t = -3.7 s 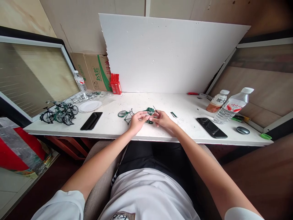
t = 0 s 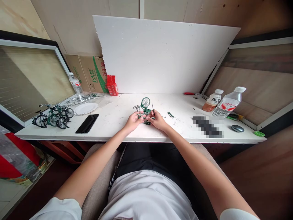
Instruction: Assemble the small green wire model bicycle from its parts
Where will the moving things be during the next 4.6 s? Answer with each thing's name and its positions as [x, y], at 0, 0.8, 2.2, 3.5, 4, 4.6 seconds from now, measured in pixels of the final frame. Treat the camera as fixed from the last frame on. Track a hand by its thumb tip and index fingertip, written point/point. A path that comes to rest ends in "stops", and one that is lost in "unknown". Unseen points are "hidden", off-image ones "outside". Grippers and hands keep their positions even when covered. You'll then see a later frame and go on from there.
right hand: [146, 117]/[153, 116] [146, 117]/[153, 116] [148, 113]/[152, 117] [146, 115]/[144, 116] stops

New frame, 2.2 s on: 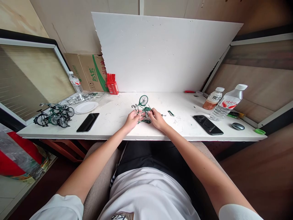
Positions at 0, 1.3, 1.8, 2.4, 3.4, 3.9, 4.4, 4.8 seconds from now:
partly assembled green model bicycle: [141, 105] [143, 106] [142, 105] [144, 107] [143, 105] [139, 106] [135, 106] [133, 108]
small thin screwdriver: hidden hidden hidden hidden [148, 116] [146, 119] [145, 122] [151, 125]
left hand: [143, 113]/[142, 112] [143, 115]/[142, 112] [142, 114]/[141, 111] [143, 115]/[141, 111] [143, 113]/[142, 112] [142, 112]/[140, 111] [140, 109]/[136, 109] [137, 108]/[135, 109]
right hand: [148, 111]/[152, 116] [146, 114]/[144, 115] [147, 113]/[146, 117] [146, 114]/[145, 116] [141, 126]/[147, 120] [143, 120]/[148, 121] [146, 121]/[146, 123] [146, 119]/[150, 122]

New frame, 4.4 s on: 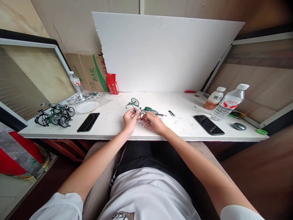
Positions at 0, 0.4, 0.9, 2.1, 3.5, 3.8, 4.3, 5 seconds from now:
partly assembled green model bicycle: [135, 106] [134, 108] [139, 109] stops
small thin screwdriver: [146, 122] [151, 125] [151, 125] [152, 120] [152, 125] [151, 125] stops
left hand: [140, 109]/[137, 109] [138, 108]/[136, 109] [143, 112]/[141, 110] stops
right hand: [146, 121]/[146, 123] [146, 119]/[150, 122] [147, 119]/[150, 122] [147, 117]/[153, 119] [146, 119]/[151, 121] [146, 120]/[150, 122] [146, 120]/[148, 123] [145, 121]/[147, 122]

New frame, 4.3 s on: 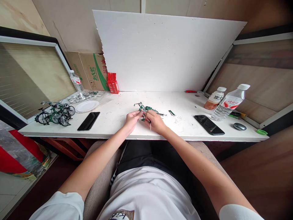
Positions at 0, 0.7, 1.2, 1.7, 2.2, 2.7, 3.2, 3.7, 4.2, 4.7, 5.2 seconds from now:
partly assembled green model bicycle: [141, 109] [141, 109] [141, 108] [143, 109] [147, 110] stops
small thin screwdriver: [151, 125] [150, 125] [155, 118] [160, 111] [162, 115] [160, 115] [157, 115] stops
left hand: [144, 112]/[143, 111] [144, 113]/[143, 111] [144, 113]/[142, 110] [145, 113]/[143, 111] [148, 115]/[146, 111] [149, 117]/[148, 113] stops
right hand: [146, 119]/[149, 122] [146, 120]/[147, 121] [148, 113]/[152, 119] [156, 107]/[154, 115] [156, 118]/[155, 116] [158, 113]/[155, 115] [156, 115]/[153, 115] [155, 117]/[153, 116] [155, 117]/[153, 119] [156, 117]/[153, 117] [156, 116]/[153, 116]

